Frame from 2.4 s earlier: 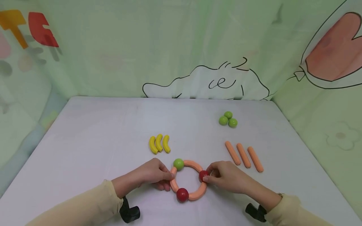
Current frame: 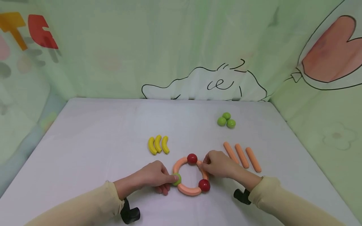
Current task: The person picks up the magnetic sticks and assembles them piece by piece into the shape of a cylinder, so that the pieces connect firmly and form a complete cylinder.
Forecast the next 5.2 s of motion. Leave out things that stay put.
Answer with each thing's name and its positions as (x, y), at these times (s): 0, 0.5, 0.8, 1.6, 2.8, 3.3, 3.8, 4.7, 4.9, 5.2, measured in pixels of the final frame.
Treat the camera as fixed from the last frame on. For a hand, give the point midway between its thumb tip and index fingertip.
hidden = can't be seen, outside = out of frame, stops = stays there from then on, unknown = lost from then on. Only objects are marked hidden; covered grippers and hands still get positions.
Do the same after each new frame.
left hand: (183, 184) (181, 180) (182, 184) (181, 179) (185, 169) (185, 169) (185, 169) (186, 168) (185, 168) (181, 180)
right hand: (211, 169) (207, 163) (215, 180) (211, 173) (204, 165) (202, 166) (203, 167) (206, 165) (205, 165) (212, 172)

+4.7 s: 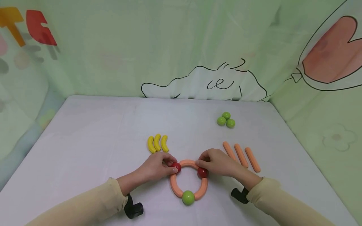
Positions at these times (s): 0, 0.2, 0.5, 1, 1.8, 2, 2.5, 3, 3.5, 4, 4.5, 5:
straight peach magnetic stick: (252, 159) (252, 159) (252, 159) (252, 159) (252, 159) (252, 159) (253, 160) (253, 160) (251, 152) (216, 176) (197, 191) (194, 196)
left hand: (185, 168) (184, 168) (181, 179) (180, 181) (179, 182) (180, 182) (180, 183) (182, 170) stops
right hand: (205, 165) (205, 165) (211, 171) (211, 173) (211, 171) (225, 157) (261, 157) (262, 159) (257, 152) (222, 177) (203, 194) (199, 196)

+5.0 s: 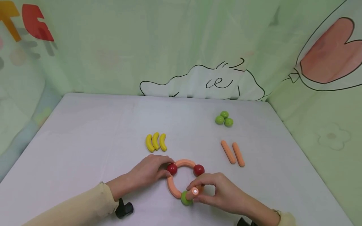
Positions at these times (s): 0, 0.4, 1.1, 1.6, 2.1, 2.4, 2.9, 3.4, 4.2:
straight peach magnetic stick: (192, 194) (193, 195) (193, 195) (192, 195) (191, 193) (191, 193) (191, 193) (189, 194) (177, 187)
right hand: (198, 194) (197, 195) (198, 196) (197, 196) (196, 194) (197, 194) (207, 168) (206, 172) (210, 184)

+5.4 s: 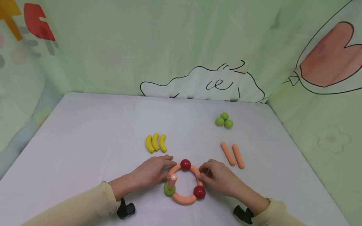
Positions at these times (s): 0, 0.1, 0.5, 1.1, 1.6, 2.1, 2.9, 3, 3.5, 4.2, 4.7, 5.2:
straight peach magnetic stick: (238, 156) (238, 156) (238, 156) (241, 151) (217, 167) (206, 184) (205, 190) stops
right hand: (207, 175) (209, 171) (245, 150) (247, 151) (223, 167) (213, 185) (212, 189) (212, 189) (211, 189) (211, 189) (213, 182) (203, 169)

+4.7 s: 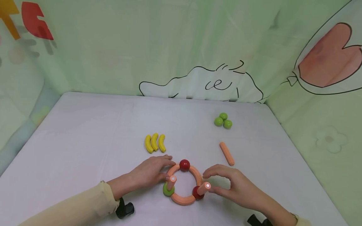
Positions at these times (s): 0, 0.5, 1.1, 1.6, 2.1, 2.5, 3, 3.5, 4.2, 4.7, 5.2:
straight peach magnetic stick: (171, 183) (171, 183) (171, 182) (170, 170) (171, 163) stops
straight peach magnetic stick: (204, 188) (204, 188) (204, 190) (195, 195) (188, 193) (182, 192) stops
straight peach magnetic stick: (227, 154) (227, 154) (227, 154) (227, 154) (227, 154) (227, 154) (227, 154) (226, 154) (224, 151) (207, 159) (202, 165)
left hand: (180, 171) (179, 170) (182, 180) (178, 177) (176, 173) stops
right hand: (212, 182) (202, 169) (202, 173) (207, 180) (203, 172) (205, 176) (204, 175) (231, 148) (232, 154) (213, 162) (208, 168)

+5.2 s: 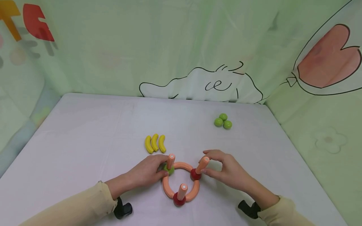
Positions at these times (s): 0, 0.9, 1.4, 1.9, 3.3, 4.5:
straight peach magnetic stick: (171, 161) (171, 161) (171, 161) (172, 160) (178, 155) (184, 152)
straight peach magnetic stick: (182, 191) (182, 191) (182, 191) (180, 190) (172, 183) (171, 175)
straight peach magnetic stick: (202, 165) (200, 168) (200, 168) (201, 169) (201, 176) (201, 178)
left hand: (176, 172) (176, 172) (176, 172) (178, 170) (181, 178) (181, 174)
right hand: (208, 168) (208, 172) (207, 171) (207, 180) (209, 183) (208, 174)

